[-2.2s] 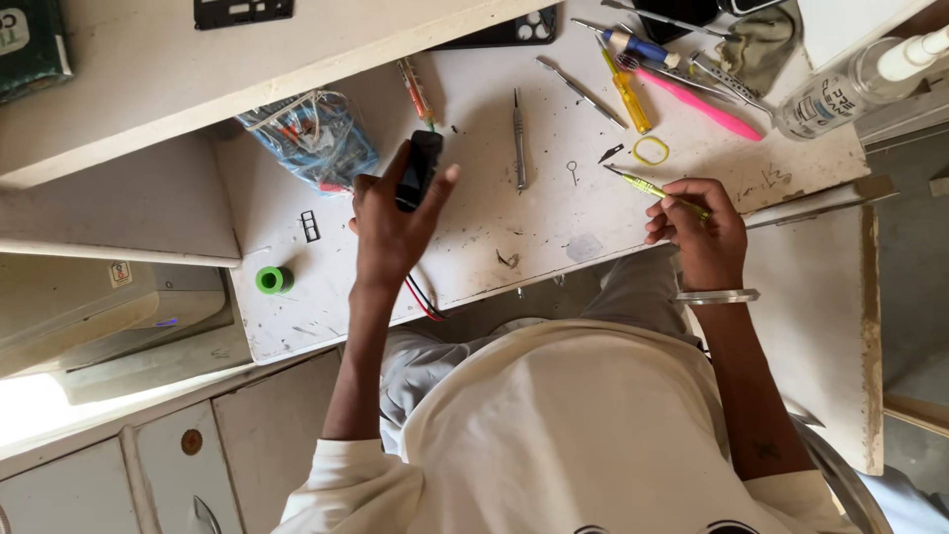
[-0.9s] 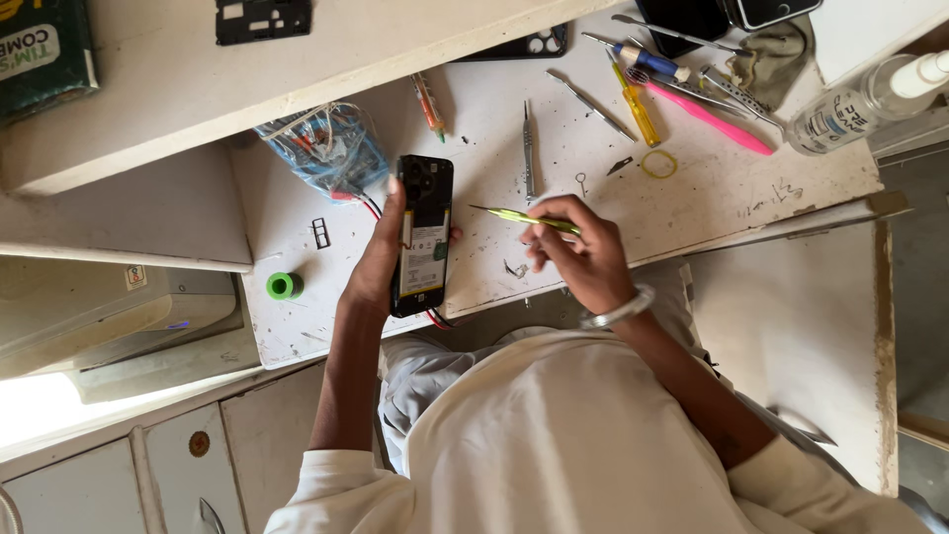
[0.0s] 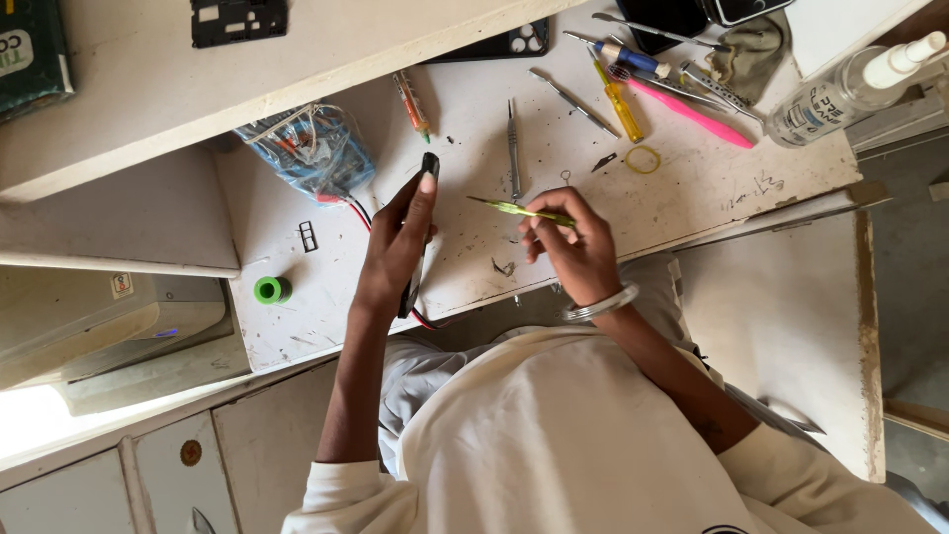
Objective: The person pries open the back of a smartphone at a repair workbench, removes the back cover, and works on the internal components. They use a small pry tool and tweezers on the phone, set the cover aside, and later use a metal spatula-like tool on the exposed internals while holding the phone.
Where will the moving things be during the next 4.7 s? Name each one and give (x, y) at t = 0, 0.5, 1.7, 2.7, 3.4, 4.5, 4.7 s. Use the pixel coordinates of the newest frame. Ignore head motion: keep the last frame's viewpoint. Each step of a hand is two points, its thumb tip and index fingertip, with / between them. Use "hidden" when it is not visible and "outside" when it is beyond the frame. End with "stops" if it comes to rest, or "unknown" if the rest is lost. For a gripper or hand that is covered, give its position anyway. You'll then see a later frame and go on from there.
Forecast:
opened black smartphone: (420, 240) (434, 217) (413, 229) (437, 231) (433, 242) (419, 253) (421, 255)
yellow-green precision screwdriver: (523, 211) (548, 210) (556, 220) (562, 227) (559, 235) (485, 228) (487, 230)
left hand: (430, 178)/(445, 191) (455, 168)/(442, 163) (389, 168)/(430, 207) (462, 181)/(446, 177) (451, 177)/(445, 217) (428, 193)/(434, 194) (431, 195)/(435, 194)
right hand: (534, 219)/(533, 212) (561, 219)/(559, 212) (568, 228)/(565, 221) (576, 235)/(574, 229) (571, 244)/(568, 238) (477, 232)/(473, 224) (476, 232)/(474, 225)

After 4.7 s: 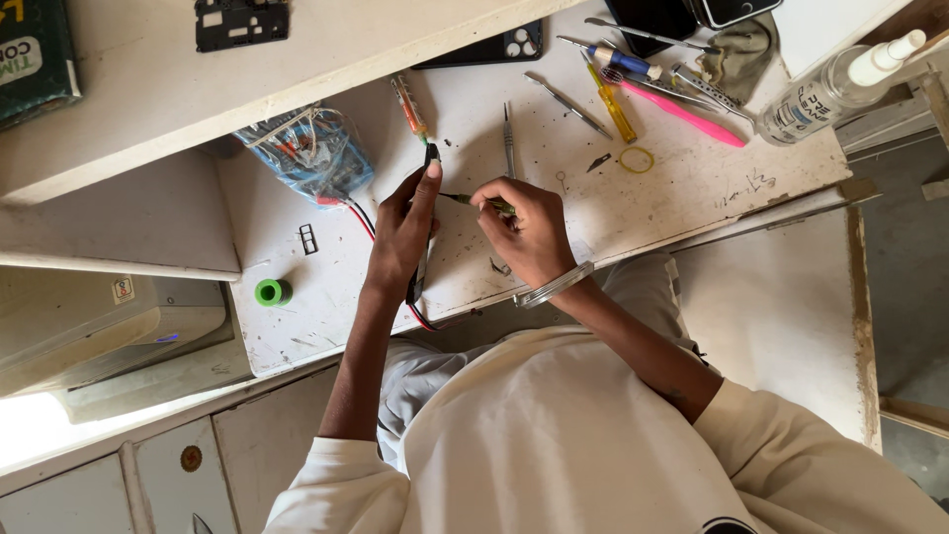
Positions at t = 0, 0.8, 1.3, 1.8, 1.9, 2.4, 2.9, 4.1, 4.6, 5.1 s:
opened black smartphone: (424, 234) (431, 230) (422, 234) (399, 236) (397, 240) (364, 266) (334, 283) (349, 279) stops
yellow-green precision screwdriver: (492, 205) (504, 207) (508, 208) (521, 219) (528, 222) (588, 199) (615, 180) (628, 187) (617, 185) (495, 187)
left hand: (434, 169)/(438, 174) (454, 173)/(452, 169) (432, 173)/(442, 180) (361, 180)/(410, 196) (350, 189)/(404, 203) (300, 230)/(326, 269) (277, 240)/(298, 264) (493, 207)/(439, 164) (487, 199)/(433, 127) (485, 208)/(420, 127)
right hand: (481, 207)/(479, 200) (485, 211)/(489, 202) (495, 208)/(494, 203) (528, 222)/(521, 218) (537, 225)/(530, 219) (594, 203)/(587, 189) (621, 191)/(622, 179) (632, 197)/(634, 184) (625, 202)/(626, 177) (517, 214)/(502, 190)

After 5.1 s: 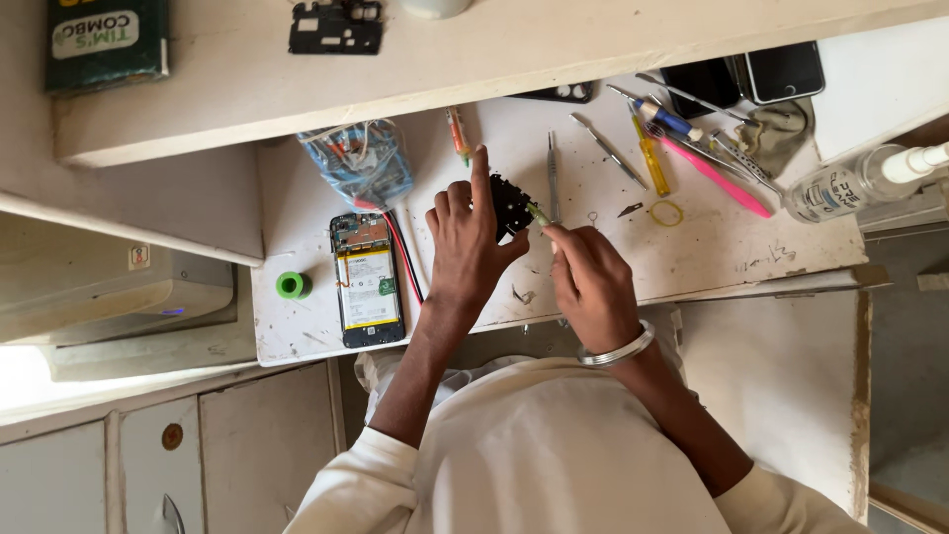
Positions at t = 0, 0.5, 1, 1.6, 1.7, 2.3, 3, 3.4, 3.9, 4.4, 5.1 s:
yellow-green precision screwdriver: (543, 221) (535, 230) (613, 259) (626, 254) (624, 253) (631, 236) (627, 238) (621, 237) (606, 240) (591, 242) (591, 242)
black motherboard cover with camera openings: (509, 206) (503, 211) (492, 218) (479, 235) (479, 243) (306, 73) (289, 51) (297, 59) stops
left hand: (521, 237)/(474, 150) (513, 248)/(468, 167) (511, 255)/(452, 181) (435, 233)/(486, 209) (438, 241)/(478, 221) (280, 67)/(257, 33) (291, 74)/(227, 55) (288, 134)/(268, 118) (458, 336)/(453, 322) (492, 294)/(479, 266) (460, 283)/(460, 268)
right hand: (560, 250)/(550, 225) (552, 259)/(539, 233) (622, 276)/(614, 261) (635, 274)/(627, 256) (634, 274)/(626, 256) (633, 253)/(639, 230) (632, 260)/(635, 241) (622, 257)/(628, 243) (552, 233)/(555, 220) (521, 236)/(520, 229) (502, 225)/(506, 219)

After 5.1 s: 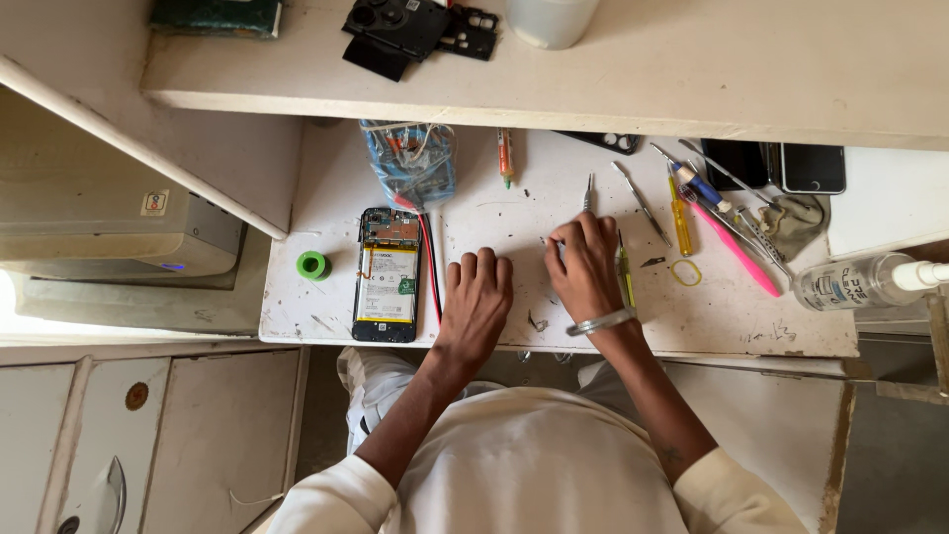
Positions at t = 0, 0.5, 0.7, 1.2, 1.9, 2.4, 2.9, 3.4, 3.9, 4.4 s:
silver metal tweezers: (589, 196) (589, 196) (589, 196) (589, 196) (589, 196) (589, 196) (589, 196) (589, 196) (589, 196) (583, 220)
left hand: (492, 289)/(496, 274) (469, 219)/(476, 199) (460, 214)/(469, 194) (493, 272)/(477, 238) (437, 313)/(430, 284) (440, 316)/(435, 285) (439, 317)/(434, 286) (453, 323)/(450, 294) (454, 325)/(450, 296) (453, 327)/(453, 303)
right hand: (549, 240)/(556, 236) (492, 195)/(489, 193) (493, 188)/(488, 183) (525, 298)/(545, 244) (485, 281)/(521, 223) (455, 262)/(489, 205) (489, 267)/(508, 215) (479, 288)/(494, 235) (470, 262)/(493, 208) (586, 261)/(586, 241)

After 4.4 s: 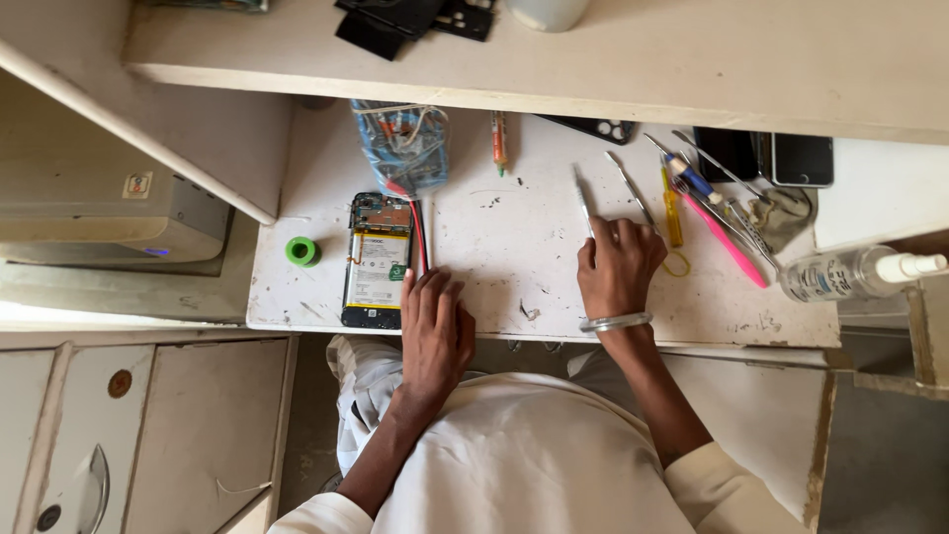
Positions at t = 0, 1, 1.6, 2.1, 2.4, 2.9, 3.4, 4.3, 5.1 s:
opened black smartphone: (378, 260) (378, 260) (378, 260) (378, 260) (378, 260) (378, 260) (378, 260) (380, 270) (545, 335)
silver metal tweezers: (584, 203) (729, 281) (719, 289) (730, 290) (661, 245) (573, 165) stops
left hand: (457, 307)/(458, 282) (590, 290)/(558, 223) (606, 292)/(575, 216) (576, 334)/(561, 262) (562, 356)/(550, 277) (543, 368)/(542, 288) (495, 310)/(505, 298) (419, 308)/(335, 254) (536, 327)/(544, 305)
right hand: (589, 242)/(590, 222) (722, 312)/(728, 305) (720, 318)/(723, 307) (736, 320)/(741, 310) (678, 284)/(683, 268) (597, 175)/(597, 156) (611, 246)/(636, 209) (540, 327)/(534, 295) (573, 328)/(557, 302)

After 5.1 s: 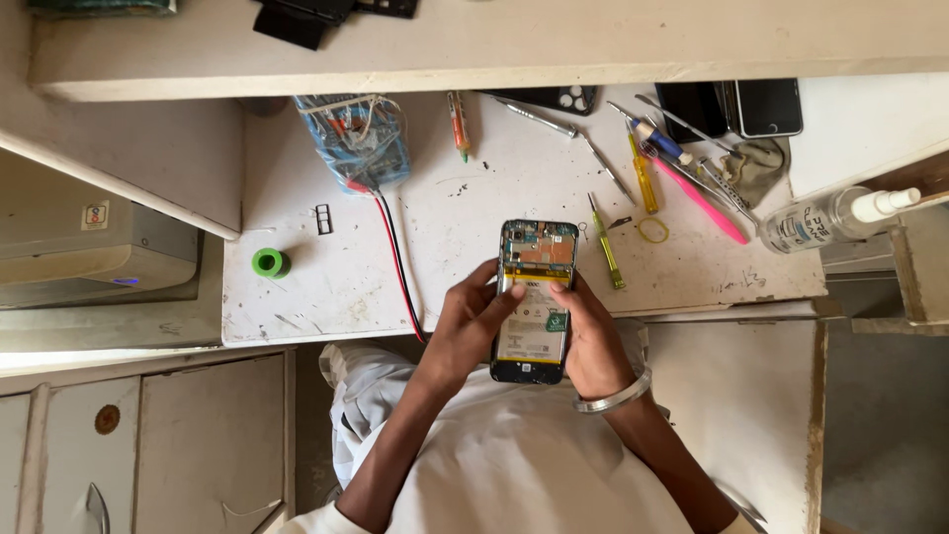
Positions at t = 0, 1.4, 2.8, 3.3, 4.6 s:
opened black smartphone: (534, 301) (518, 294) (485, 273) (485, 276) (485, 268)
left hand: (520, 288)/(527, 267) (522, 287)/(522, 260) (483, 248)/(498, 237) (483, 247)/(499, 237) (485, 241)/(499, 228)
right hand: (560, 286)/(541, 263) (541, 276)/(527, 260) (628, 254)/(630, 258) (628, 253)/(631, 258) (624, 247)/(629, 249)

